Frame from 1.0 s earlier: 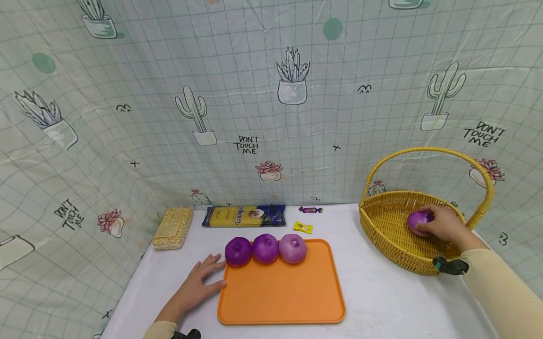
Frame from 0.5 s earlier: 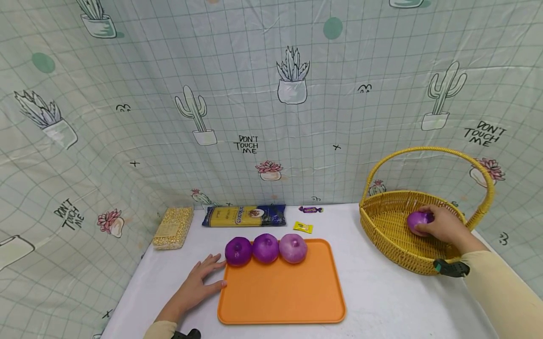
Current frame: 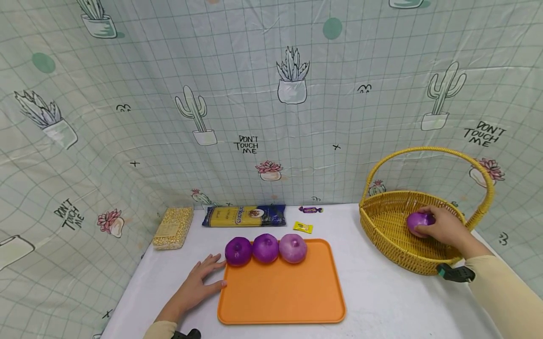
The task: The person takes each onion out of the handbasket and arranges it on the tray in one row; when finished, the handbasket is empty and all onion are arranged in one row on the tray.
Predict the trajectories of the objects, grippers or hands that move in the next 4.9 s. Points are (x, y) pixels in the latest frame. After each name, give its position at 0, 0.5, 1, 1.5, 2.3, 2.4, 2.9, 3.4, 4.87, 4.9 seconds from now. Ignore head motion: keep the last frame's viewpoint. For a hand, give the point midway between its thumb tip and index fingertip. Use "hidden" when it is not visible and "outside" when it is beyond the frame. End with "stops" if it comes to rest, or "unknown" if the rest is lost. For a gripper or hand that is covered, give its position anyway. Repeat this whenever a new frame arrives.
purple onion: (419, 224) (419, 225) (419, 227) (419, 231) (416, 234) (415, 234) (409, 234) (404, 237) (378, 250) (377, 250)
right hand: (417, 219) (416, 220) (417, 224) (417, 228) (413, 231) (412, 231) (405, 231) (399, 234) (374, 246) (373, 246)

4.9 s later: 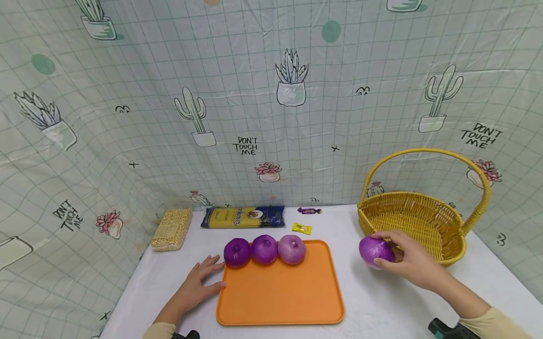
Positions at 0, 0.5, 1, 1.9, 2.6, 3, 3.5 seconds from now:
purple onion: (375, 250) (363, 255) (352, 256) (332, 250) (321, 249) (319, 248) hidden
right hand: (372, 247) (360, 250) (350, 252) (331, 247) (319, 246) (316, 245) unknown

